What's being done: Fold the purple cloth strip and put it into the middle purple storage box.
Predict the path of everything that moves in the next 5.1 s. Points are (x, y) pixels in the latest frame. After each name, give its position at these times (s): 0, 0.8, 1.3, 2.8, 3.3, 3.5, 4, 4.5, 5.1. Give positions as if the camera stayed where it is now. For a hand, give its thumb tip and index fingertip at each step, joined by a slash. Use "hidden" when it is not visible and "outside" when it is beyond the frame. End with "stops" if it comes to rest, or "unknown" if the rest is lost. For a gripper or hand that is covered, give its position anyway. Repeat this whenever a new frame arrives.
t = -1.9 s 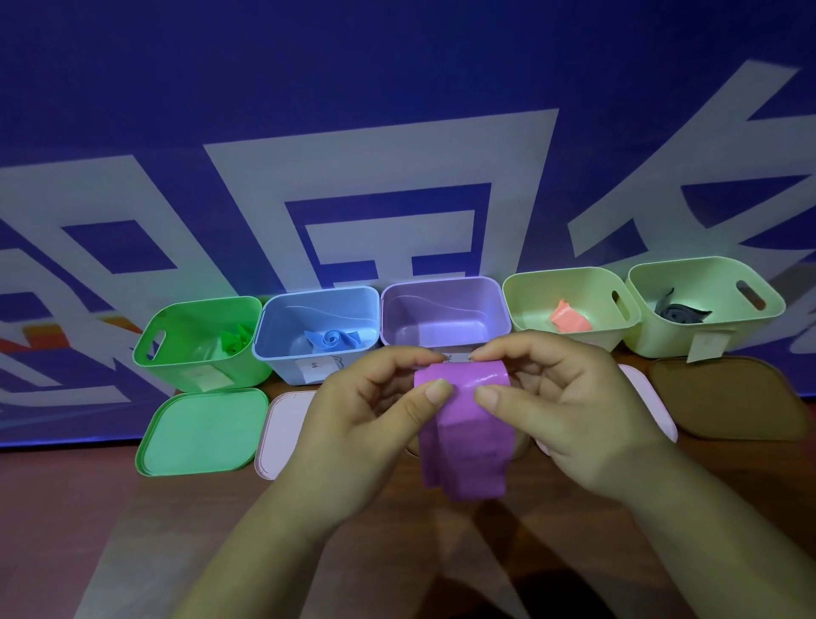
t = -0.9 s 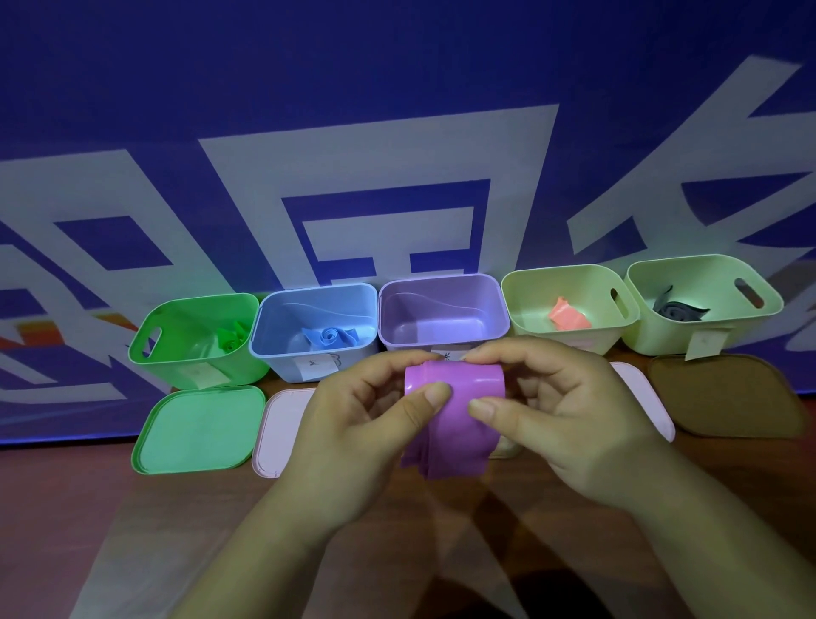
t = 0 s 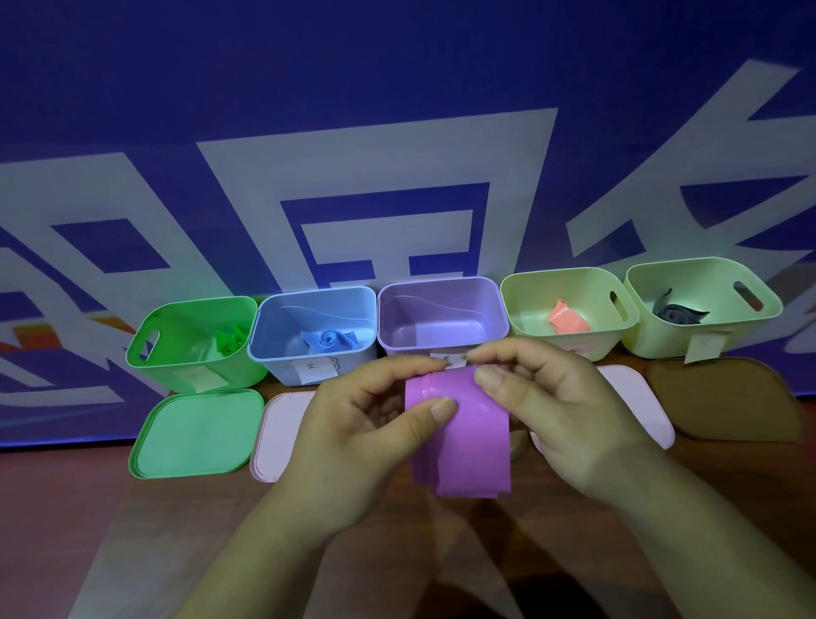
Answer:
purple cloth strip: (462, 429) (457, 418) (454, 415) (445, 388) (444, 372) (442, 358) (438, 318) (446, 338) (444, 330)
left hand: (447, 411)/(446, 373) (452, 419)/(441, 355) (446, 414)/(444, 358) (437, 392)/(435, 348) (432, 377)/(434, 337) (431, 361)/(437, 326) (443, 308)/(449, 303) (447, 337)/(452, 332) (440, 348)/(435, 321)
right hand: (487, 378)/(465, 361) (487, 380)/(465, 365) (479, 384)/(466, 349) (468, 398)/(463, 334) (466, 387)/(460, 337) (456, 369)/(456, 325) (479, 340)/(483, 320) (478, 343)/(486, 328) (483, 358)/(487, 343)

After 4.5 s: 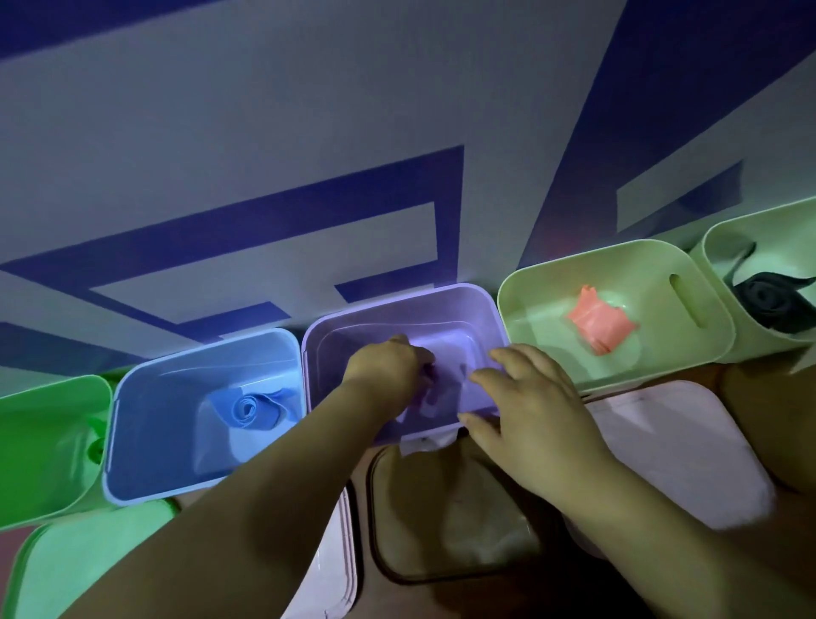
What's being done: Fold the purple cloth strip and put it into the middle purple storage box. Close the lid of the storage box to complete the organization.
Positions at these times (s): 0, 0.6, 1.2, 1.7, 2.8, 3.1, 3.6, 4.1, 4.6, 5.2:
brown box lid: (453, 504) (453, 504) (459, 482) (451, 521) (431, 463) (428, 395) (421, 360) (408, 360) stops
left hand: (423, 380)/(430, 368) (409, 483)/(395, 424) (431, 601)/(425, 569) (402, 617)/outside (326, 443)/(302, 419) (416, 493)/(349, 363) (400, 442)/(371, 340) (394, 437)/(362, 349) stops
right hand: (473, 423)/(482, 385) (487, 483)/(490, 445) (522, 611)/(527, 594) (530, 609)/(535, 607) (526, 411)/(517, 372) (495, 323)/(494, 310) (472, 297)/(481, 285) (450, 409)/(453, 329) (457, 428)/(449, 336) (457, 423)/(448, 334)

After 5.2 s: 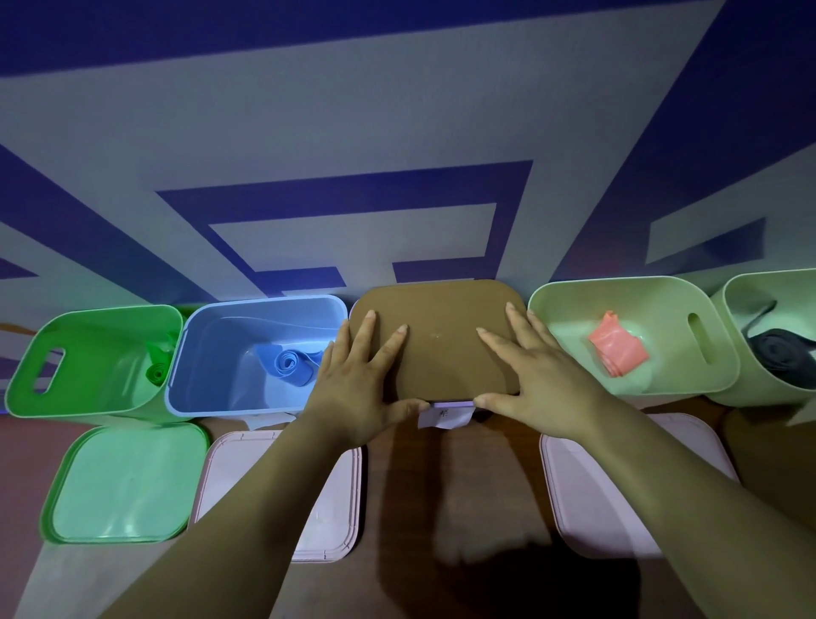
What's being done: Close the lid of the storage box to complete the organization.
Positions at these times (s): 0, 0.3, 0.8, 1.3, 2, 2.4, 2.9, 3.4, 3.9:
pale pink box lid: (249, 480) (249, 480) (249, 480) (249, 480) (287, 492) (280, 497) (298, 489) (391, 422) (396, 398)
left hand: (424, 400)/(400, 322) (425, 403)/(400, 323) (397, 426)/(365, 335) (283, 566)/(237, 480) (231, 569)/(212, 516) (171, 555)/(169, 529) (171, 499)/(151, 467) (272, 451)/(239, 396) (271, 404)/(267, 374)
right hand: (477, 399)/(481, 323) (477, 398)/(482, 323) (474, 411)/(484, 327) (372, 553)/(372, 468) (319, 577)/(323, 518) (335, 548)/(326, 520) (362, 478)/(362, 466) (478, 383)/(482, 373) (494, 357)/(493, 340)

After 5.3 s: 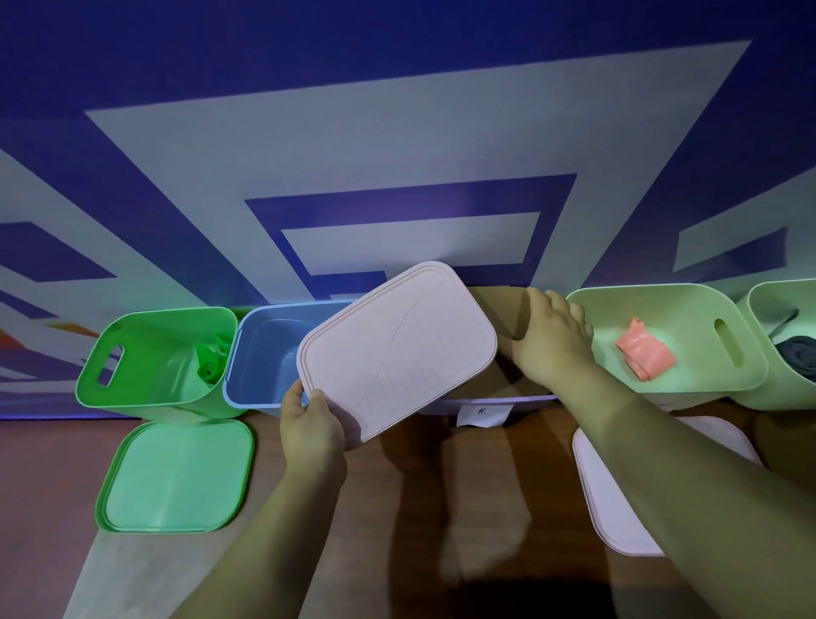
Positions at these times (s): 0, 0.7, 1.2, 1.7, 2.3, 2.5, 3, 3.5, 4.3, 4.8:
brown box lid: (500, 342) (475, 363) (475, 353) (473, 358) (620, 325) (675, 380) (633, 494) (577, 491) (577, 491) (521, 500)
pale pink box lid: (396, 351) (382, 350) (371, 356) (370, 349) (430, 355) (445, 362) (481, 362) (487, 364) (483, 357) (470, 359)
left hand: (312, 395)/(306, 375) (295, 398)/(295, 381) (285, 400)/(284, 383) (285, 404)/(282, 386) (327, 365)/(327, 352) (350, 363)/(352, 350) (399, 366)/(399, 321) (406, 371)/(395, 338) (440, 378)/(402, 338) (448, 459)/(448, 432)
right hand: (492, 334)/(530, 293) (464, 356)/(474, 315) (464, 348)/(487, 296) (492, 337)/(492, 308) (663, 293)/(662, 267) (705, 335)/(700, 304) (654, 427)/(641, 424) (566, 397)/(574, 357) (560, 378)/(565, 340) (529, 384)/(535, 355)

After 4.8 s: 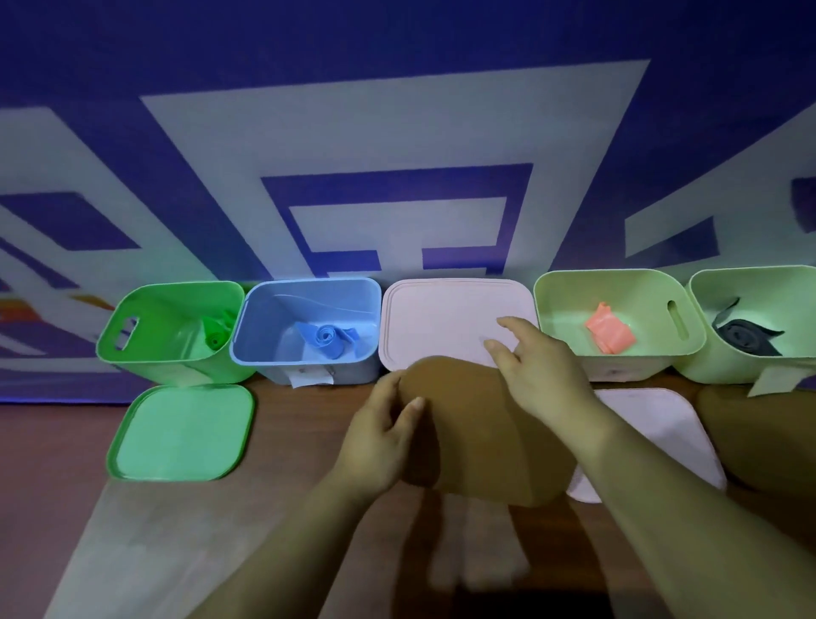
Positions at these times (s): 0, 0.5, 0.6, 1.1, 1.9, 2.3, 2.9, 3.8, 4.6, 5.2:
brown box lid: (479, 431) (337, 433) (311, 432) (269, 441) (304, 474) (295, 357) (307, 323) (515, 357) (613, 308) (603, 312)
left hand: (419, 397)/(420, 376) (249, 424)/(257, 408) (221, 425)/(230, 410) (176, 431)/(182, 414) (216, 479)/(220, 464) (208, 357)/(205, 324) (246, 319)/(237, 293) (462, 349)/(445, 311) (601, 353)/(571, 292) (580, 357)/(562, 298)
right hand: (490, 338)/(498, 318) (396, 385)/(403, 358) (375, 389)/(381, 362) (336, 416)/(347, 390) (352, 448)/(365, 426) (346, 341)/(362, 319) (341, 309)/(366, 294) (585, 371)/(604, 335) (663, 322)/(689, 284) (648, 329)/(680, 286)

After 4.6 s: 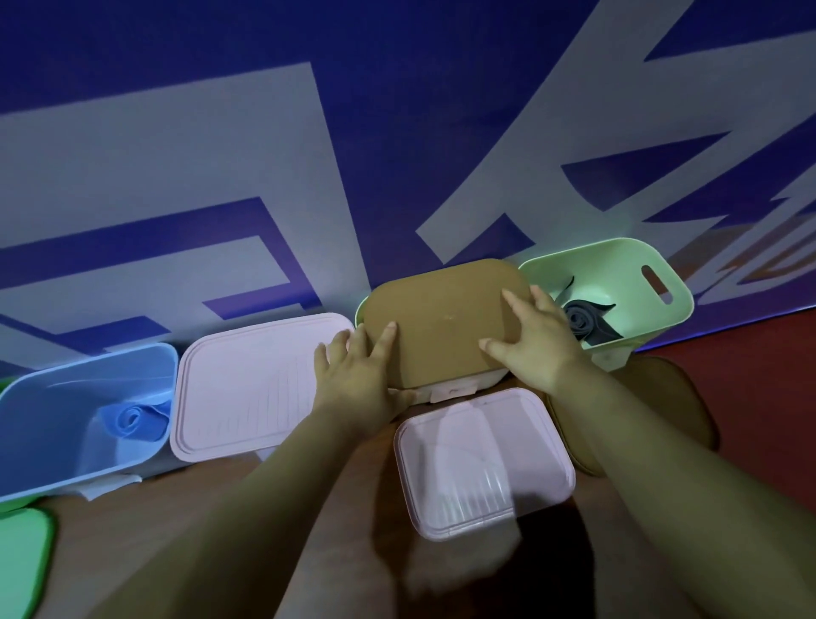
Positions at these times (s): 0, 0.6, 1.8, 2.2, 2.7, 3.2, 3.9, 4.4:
pale pink box lid: (485, 462) (485, 462) (485, 462) (481, 456) (466, 472) (351, 532) (77, 491) (105, 413)
left hand: (424, 386)/(390, 320) (410, 392)/(383, 327) (426, 478)/(396, 417) (439, 563)/(438, 516) (410, 585)/(410, 557) outside/(282, 597) outside outside
right hand: (484, 338)/(509, 287) (471, 348)/(501, 291) (502, 485)/(509, 466) (516, 536)/(517, 530) (502, 556)/(501, 550) (378, 561)/(393, 569) (92, 441)/(91, 405) (114, 367)/(116, 351)

